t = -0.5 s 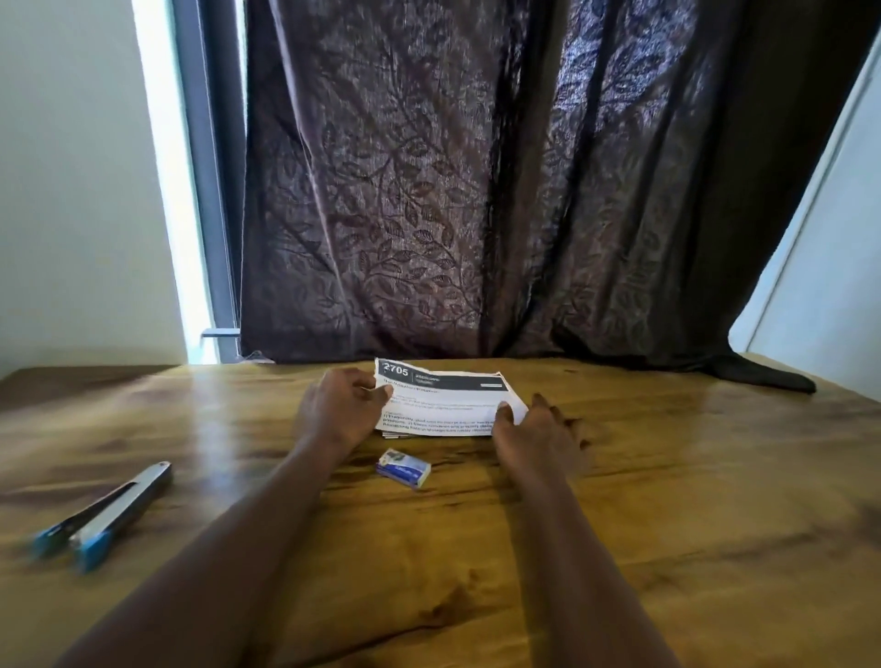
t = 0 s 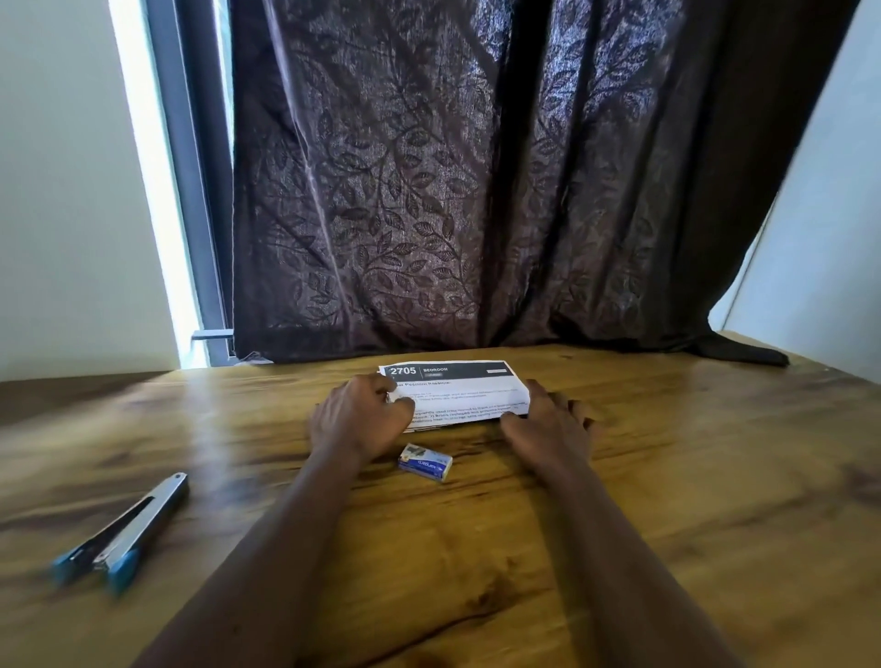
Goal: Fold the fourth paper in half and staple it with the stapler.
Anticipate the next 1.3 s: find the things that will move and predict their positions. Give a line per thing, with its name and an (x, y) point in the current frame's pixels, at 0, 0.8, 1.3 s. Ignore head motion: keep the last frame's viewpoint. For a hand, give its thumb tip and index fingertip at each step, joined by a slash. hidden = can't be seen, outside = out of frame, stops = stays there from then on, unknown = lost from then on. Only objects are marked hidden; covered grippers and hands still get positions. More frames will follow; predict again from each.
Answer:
left hand: (407, 399)/(395, 379) (334, 415)/(317, 388) (161, 510)/(125, 498)
right hand: (509, 411)/(525, 380) (429, 424)/(446, 397) (414, 463)/(430, 444)

